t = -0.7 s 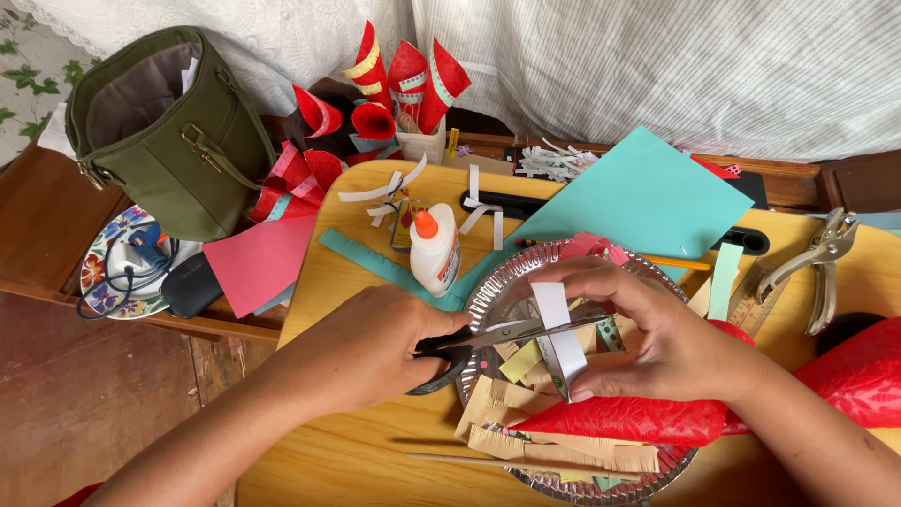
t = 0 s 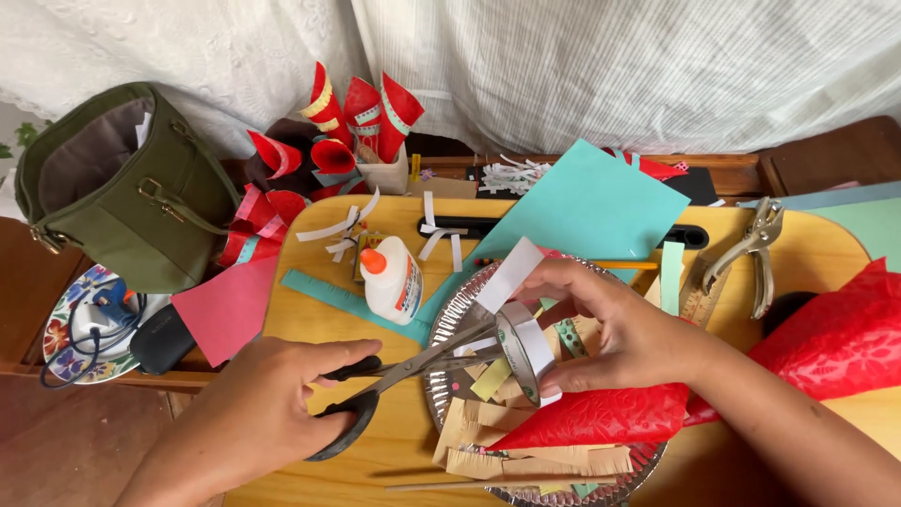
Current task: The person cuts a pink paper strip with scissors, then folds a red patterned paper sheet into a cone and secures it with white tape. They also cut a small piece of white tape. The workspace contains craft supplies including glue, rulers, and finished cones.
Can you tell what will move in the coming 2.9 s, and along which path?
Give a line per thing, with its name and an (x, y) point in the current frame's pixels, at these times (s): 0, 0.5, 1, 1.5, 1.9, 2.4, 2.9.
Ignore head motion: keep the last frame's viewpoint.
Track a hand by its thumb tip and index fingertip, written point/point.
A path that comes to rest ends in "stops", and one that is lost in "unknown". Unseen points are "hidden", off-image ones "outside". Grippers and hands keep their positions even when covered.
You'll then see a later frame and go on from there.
black-handled scissors: (398, 372) (401, 385) (442, 378) (476, 348) (524, 318) (526, 323) (530, 324)
roll of white tape: (524, 352) (528, 369) (781, 227) (743, 276) (743, 280) stops
short strip of white tape: (510, 275) (490, 275) (780, 113) (686, 189) (653, 218) (625, 238) (599, 263)
left hand: (364, 410)/(378, 353) (365, 418)/(392, 356) (400, 417)/(433, 343) (461, 387)/(477, 317) (529, 384)/(530, 309) (520, 381)/(515, 308) (520, 378)/(519, 306)
right hand: (549, 388)/(524, 284) (554, 430)/(508, 277) (748, 295)/(795, 141) (715, 288)/(692, 189) (652, 240)/(663, 214) (630, 269)/(638, 240) (605, 289)/(611, 267)

